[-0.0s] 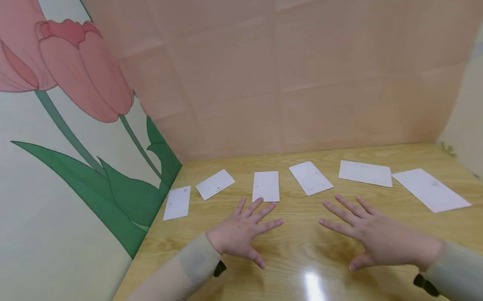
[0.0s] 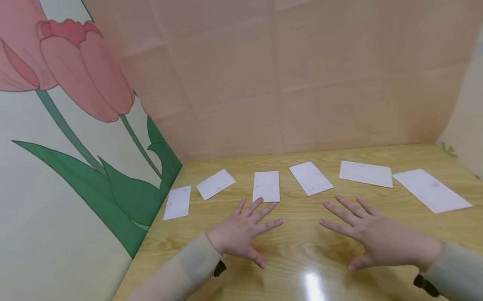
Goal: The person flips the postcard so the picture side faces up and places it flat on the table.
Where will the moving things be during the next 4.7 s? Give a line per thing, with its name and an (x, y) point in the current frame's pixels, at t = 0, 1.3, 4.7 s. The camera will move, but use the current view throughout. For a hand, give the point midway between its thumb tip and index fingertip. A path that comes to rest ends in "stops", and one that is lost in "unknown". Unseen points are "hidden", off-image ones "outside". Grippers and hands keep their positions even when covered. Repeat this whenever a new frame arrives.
red and white postcard: (431, 190) (431, 190) (407, 213)

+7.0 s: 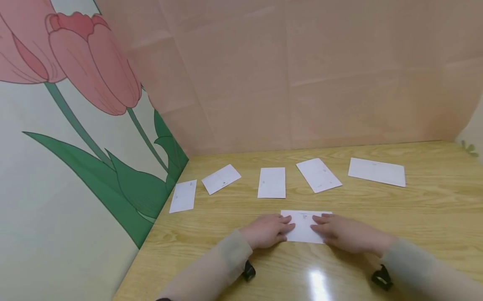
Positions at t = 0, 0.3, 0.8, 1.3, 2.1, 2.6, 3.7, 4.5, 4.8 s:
red and white postcard: (307, 227) (305, 228) (305, 229) (305, 228) (305, 229) (305, 228) (304, 228) (304, 213) (303, 210)
left hand: (301, 232) (296, 233) (296, 228) (294, 222) (293, 221) (294, 222) (291, 220) (289, 205) (287, 201)
right hand: (326, 233) (331, 230) (328, 224) (329, 223) (329, 222) (329, 222) (332, 222) (332, 206) (332, 203)

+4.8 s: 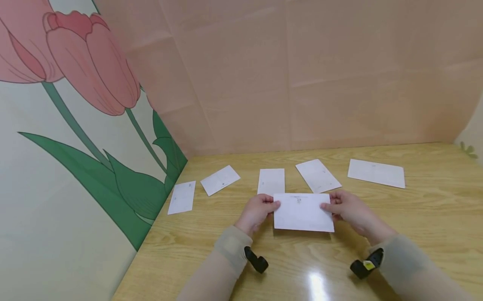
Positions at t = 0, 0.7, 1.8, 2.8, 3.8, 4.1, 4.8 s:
red and white postcard: (303, 212) (302, 206) (303, 202) (302, 199) (302, 208) (303, 215) (304, 222)
left hand: (287, 203) (286, 203) (288, 205) (283, 200) (290, 210) (292, 216) (293, 224)
right hand: (332, 205) (334, 201) (336, 205) (338, 203) (333, 212) (333, 218) (334, 226)

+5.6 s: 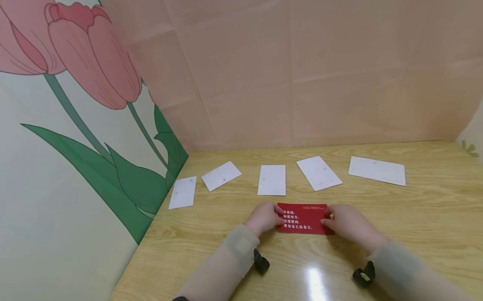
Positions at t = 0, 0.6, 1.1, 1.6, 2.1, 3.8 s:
red and white postcard: (304, 218) (305, 218) (318, 219) (335, 219) (362, 220) hidden
left hand: (294, 220) (294, 219) (287, 215) (266, 206) (247, 198) unknown
right hand: (330, 222) (305, 240) (319, 241) (337, 242) (365, 243) unknown

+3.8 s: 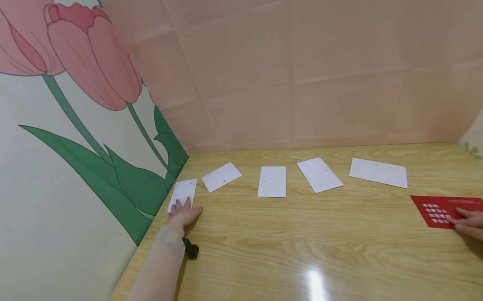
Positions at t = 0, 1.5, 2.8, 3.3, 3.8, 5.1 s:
red and white postcard: hidden (207, 218) (297, 233) (311, 234) stops

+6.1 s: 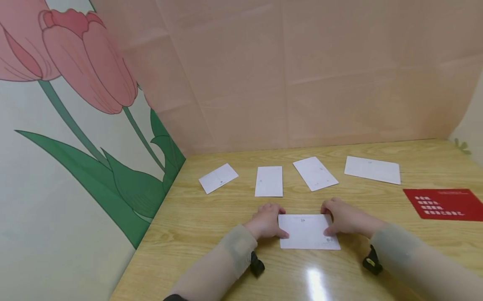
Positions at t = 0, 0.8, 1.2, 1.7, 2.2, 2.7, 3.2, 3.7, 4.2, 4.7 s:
red and white postcard: (308, 232) (307, 230) (306, 227) (305, 222) (304, 214) (304, 209) (304, 206) stops
left hand: (296, 226) (294, 225) (293, 224) (292, 223) (289, 216) (287, 213) (290, 208) (285, 204) (289, 204) (289, 207)
right hand: (331, 225) (333, 223) (334, 222) (336, 220) (336, 214) (336, 211) (337, 208) (338, 205) (334, 206) (331, 210)

